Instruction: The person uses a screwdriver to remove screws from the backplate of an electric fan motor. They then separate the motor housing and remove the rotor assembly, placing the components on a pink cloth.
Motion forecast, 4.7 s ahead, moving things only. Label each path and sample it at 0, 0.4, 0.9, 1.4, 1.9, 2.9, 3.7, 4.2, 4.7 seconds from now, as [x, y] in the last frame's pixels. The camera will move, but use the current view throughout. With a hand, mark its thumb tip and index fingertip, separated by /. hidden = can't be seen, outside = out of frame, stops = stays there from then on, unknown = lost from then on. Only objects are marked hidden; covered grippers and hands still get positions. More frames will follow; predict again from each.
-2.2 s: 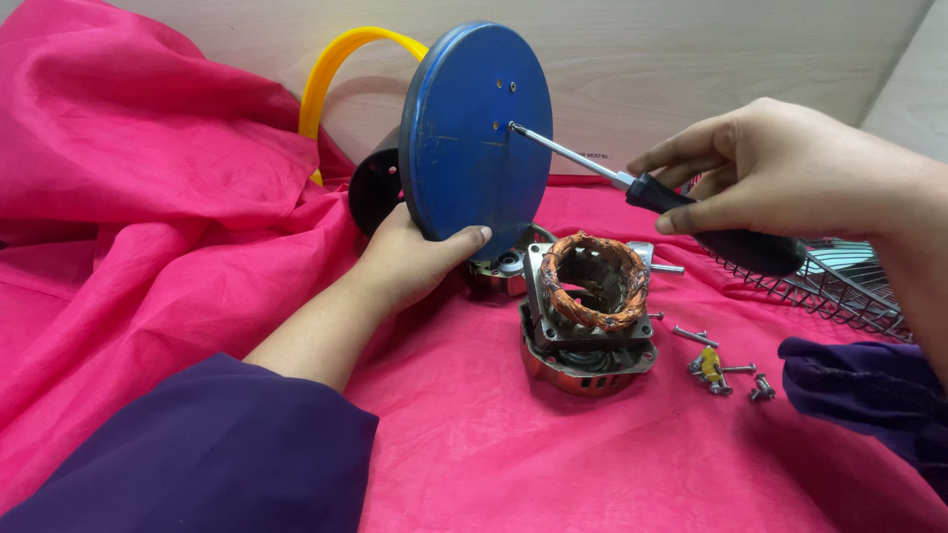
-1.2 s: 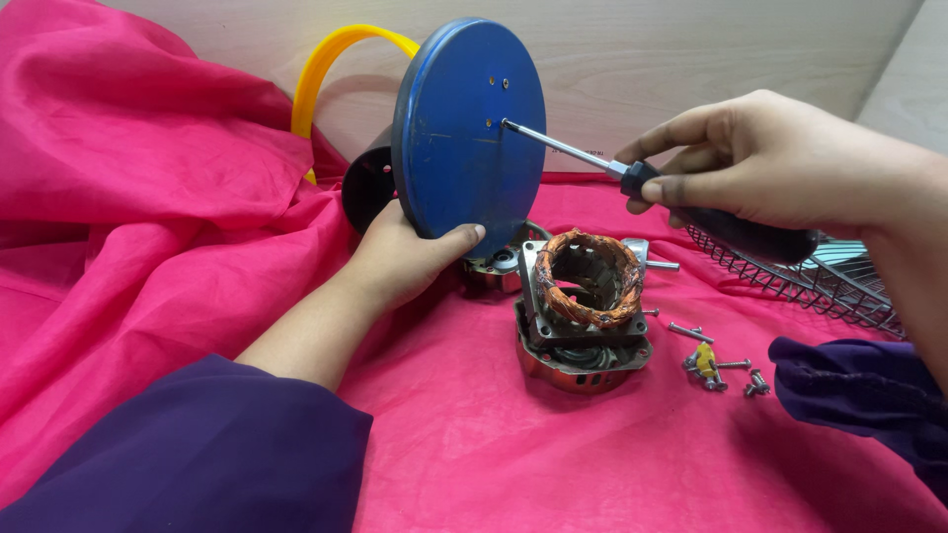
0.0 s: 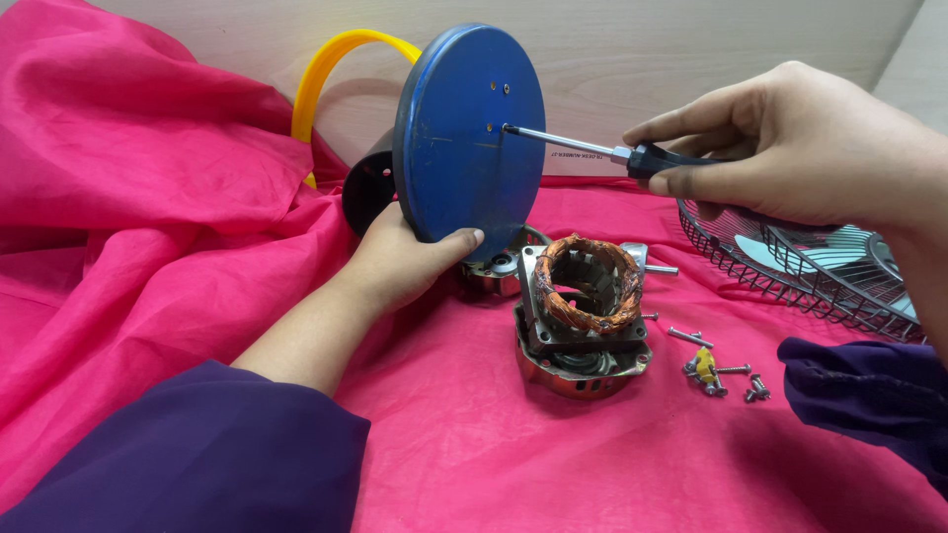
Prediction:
round blue fan base with yellow bracket: [471, 141] [465, 142] [462, 140] [469, 144] [457, 132] [439, 174] [431, 158] stops
black-handled screwdriver: [652, 161] [644, 168] [643, 180] [647, 180] [635, 207] [601, 228] [599, 200] stops
small metal screw: [505, 127] [499, 128] [496, 127] [505, 131] [494, 132] [472, 169] [463, 151] stops
left hand: [477, 237]/[471, 207] [473, 234]/[466, 206] [473, 233]/[469, 207] [474, 238]/[468, 212] [439, 223]/[436, 187] [437, 230]/[431, 211] [435, 219]/[426, 205] stops
right hand: [662, 185]/[635, 145] [640, 196]/[637, 148] [650, 161]/[614, 171] [640, 203]/[602, 156] [640, 215]/[592, 179] [593, 254]/[571, 200] [606, 224]/[601, 190] [628, 212]/[605, 178] [640, 193]/[611, 208]

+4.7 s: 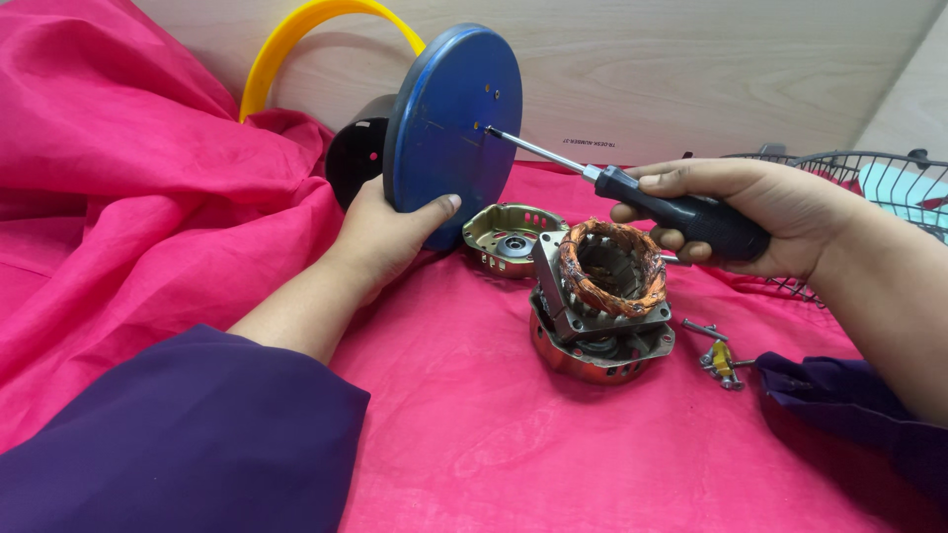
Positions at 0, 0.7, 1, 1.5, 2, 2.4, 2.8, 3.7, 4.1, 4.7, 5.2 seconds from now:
round blue fan base with yellow bracket: [455, 135] [449, 130] [450, 132] [445, 130] [451, 131] [448, 132] [452, 131] [467, 134] [470, 136] [468, 134] [476, 135]
black-handled screwdriver: [624, 188] [617, 184] [620, 175] [615, 170] [619, 174] [617, 171] [619, 185] [628, 200] [630, 201] [619, 211] [631, 211]
right hand: [660, 178]/[628, 193] [629, 212]/[615, 170] [660, 184]/[614, 166] [641, 206]/[606, 150] [665, 175]/[617, 163] [641, 201]/[625, 160] [638, 195]/[630, 189] [627, 229]/[648, 182] [628, 223]/[615, 196] [613, 232]/[618, 192] [619, 234]/[624, 192]

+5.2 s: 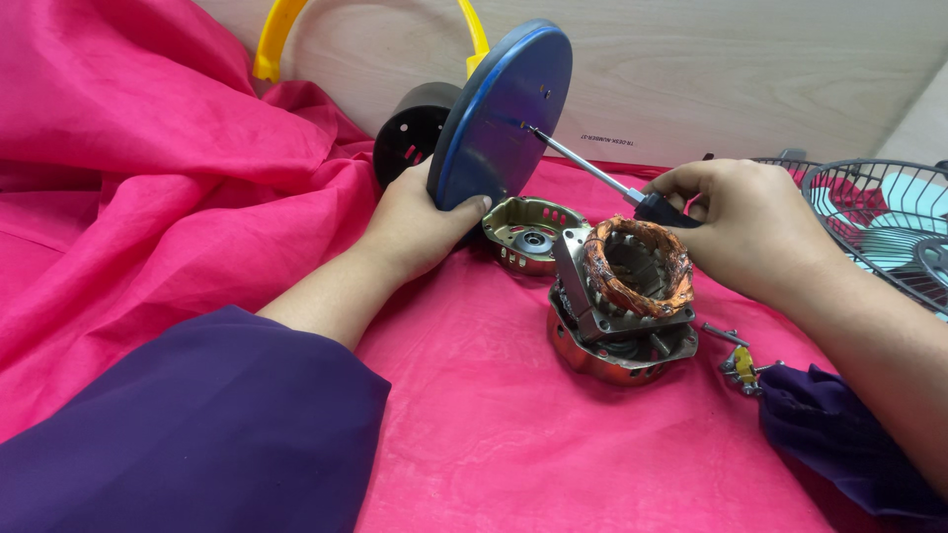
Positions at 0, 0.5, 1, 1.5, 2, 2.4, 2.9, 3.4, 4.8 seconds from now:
black-handled screwdriver: [656, 210] [655, 207] [664, 211] [666, 200] [652, 225] [668, 215] [663, 211] [661, 221] [674, 217]
right hand: [642, 234]/[650, 191] [665, 213]/[640, 189] [653, 233]/[657, 190] [661, 214]/[651, 199] [668, 238]/[647, 211] [655, 243]/[662, 201] [662, 217]/[643, 204] [667, 245]/[653, 206] [655, 245]/[665, 207]

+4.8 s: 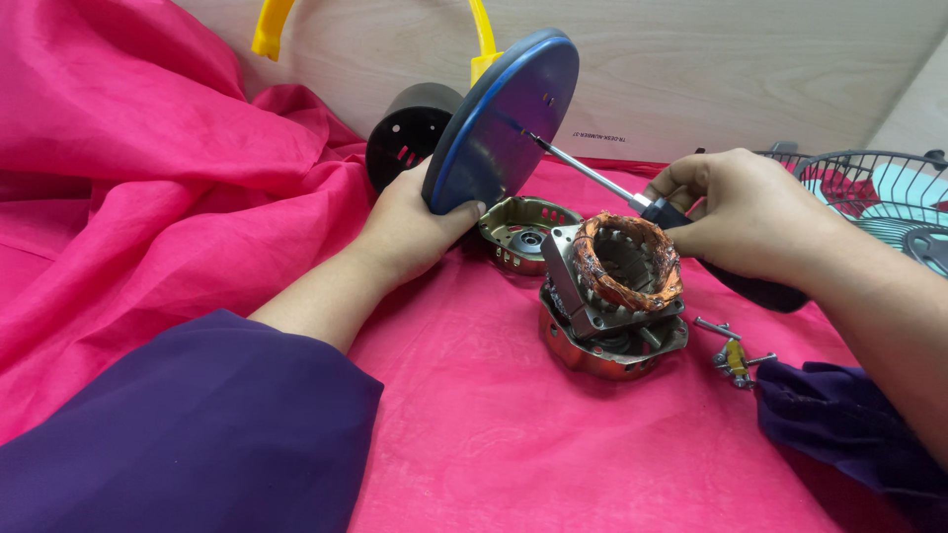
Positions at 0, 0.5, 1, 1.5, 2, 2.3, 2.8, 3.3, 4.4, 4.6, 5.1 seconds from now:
black-handled screwdriver: [665, 215] [665, 218] [661, 231] [664, 213] [663, 226] [662, 216] [658, 221] [677, 218] [635, 247] [616, 256] [653, 209]
copper-wound motor stator in housing: [613, 295] [613, 295] [613, 295] [613, 295] [613, 295] [613, 295] [613, 295] [613, 295] [577, 308] [545, 304] [541, 301]
left hand: [481, 209]/[479, 172] [480, 209]/[479, 172] [481, 213]/[480, 172] [479, 208]/[478, 174] [478, 209]/[477, 170] [479, 209]/[476, 176] [480, 211]/[477, 176] [485, 212]/[482, 170] [483, 201]/[475, 171] [480, 199]/[470, 172] [479, 189]/[473, 166]
right hand: [647, 243]/[655, 205] [669, 238]/[636, 201] [651, 262]/[649, 215] [637, 229]/[648, 218] [647, 250]/[644, 209] [642, 241]/[648, 204] [658, 235]/[640, 208] [658, 237]/[650, 213] [587, 257]/[578, 264] [569, 232]/[550, 251] [652, 241]/[650, 163]

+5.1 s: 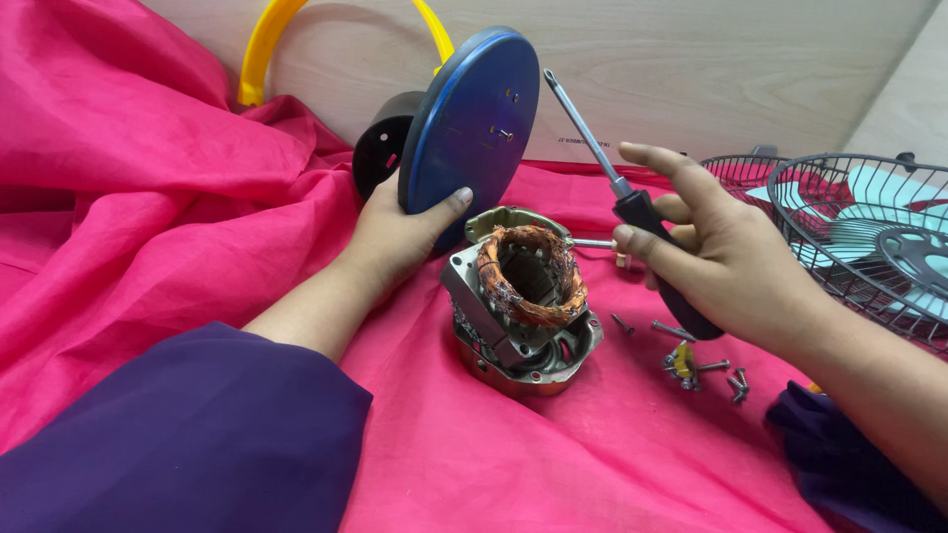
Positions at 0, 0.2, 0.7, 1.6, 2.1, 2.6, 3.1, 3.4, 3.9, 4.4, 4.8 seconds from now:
round blue fan base with yellow bracket: [470, 130] [478, 134] [485, 143] [484, 135] [481, 132] [496, 141] [513, 156] [505, 148] [514, 151] [507, 144] [488, 135]
black-handled screwdriver: [634, 210] [643, 214] [642, 231] [635, 244] [626, 237] [663, 214] [669, 202] [622, 196] [592, 216] [599, 225] [684, 201]
small metal screw: [502, 133] [512, 140] [519, 151] [517, 143] [516, 139] [528, 149] [539, 162] [532, 153] [535, 163] [572, 212] [603, 254]
left hand: [464, 192]/[459, 169] [469, 198]/[464, 175] [473, 202]/[468, 173] [476, 196]/[463, 160] [474, 196]/[460, 168] [484, 211]/[472, 156] [491, 221]/[481, 164] [490, 214]/[478, 159] [495, 224]/[485, 162] [490, 213]/[480, 161] [480, 198]/[467, 168]
right hand: [633, 242]/[631, 165] [631, 240]/[637, 178] [647, 253]/[633, 210] [634, 254]/[620, 227] [625, 253]/[613, 219] [672, 205]/[643, 200] [636, 211]/[635, 204] [584, 180]/[573, 173] [554, 155]/[547, 173] [544, 174]/[546, 172] [641, 242]/[634, 239]

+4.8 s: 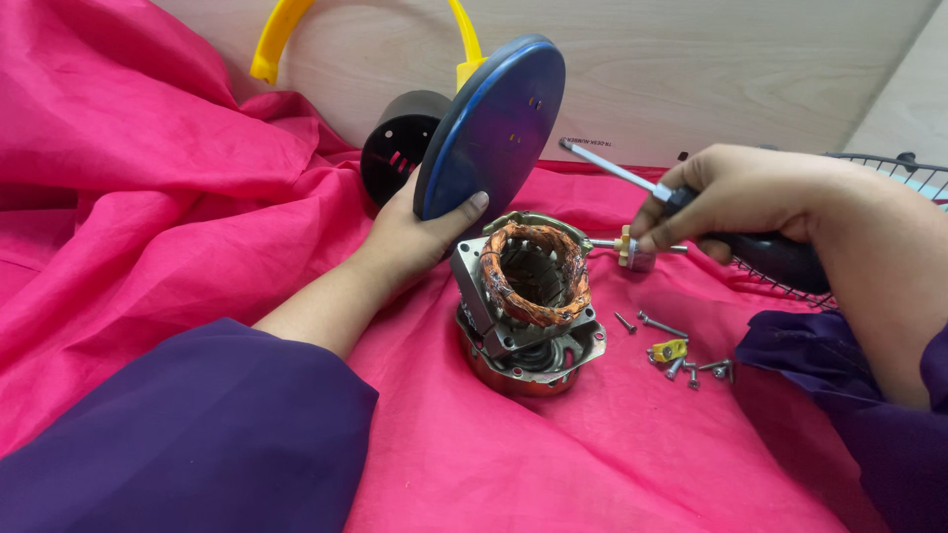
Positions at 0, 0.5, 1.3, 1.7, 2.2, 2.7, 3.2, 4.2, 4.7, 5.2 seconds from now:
black-handled screwdriver: [686, 204] [678, 232] [644, 229] [649, 227] [653, 214] [654, 212] [656, 213] [655, 217] [652, 222] [659, 224]
small metal screw: [605, 257] [646, 312] stops
left hand: [482, 199]/[468, 169] [478, 206]/[470, 179] [469, 189]/[463, 189] [471, 189]/[467, 186] [469, 199]/[464, 187] [466, 210]/[463, 191] [466, 211]/[463, 194] [468, 213]/[465, 195] [470, 213]/[468, 189] [476, 214]/[474, 184]
right hand: [643, 245]/[635, 241] [657, 263]/[629, 255] [650, 221]/[619, 200] [652, 224]/[622, 194] [640, 241]/[639, 175] [630, 235]/[638, 202] [634, 232]/[637, 212] [676, 208]/[642, 219] [676, 209]/[636, 230] [685, 211]/[642, 235]

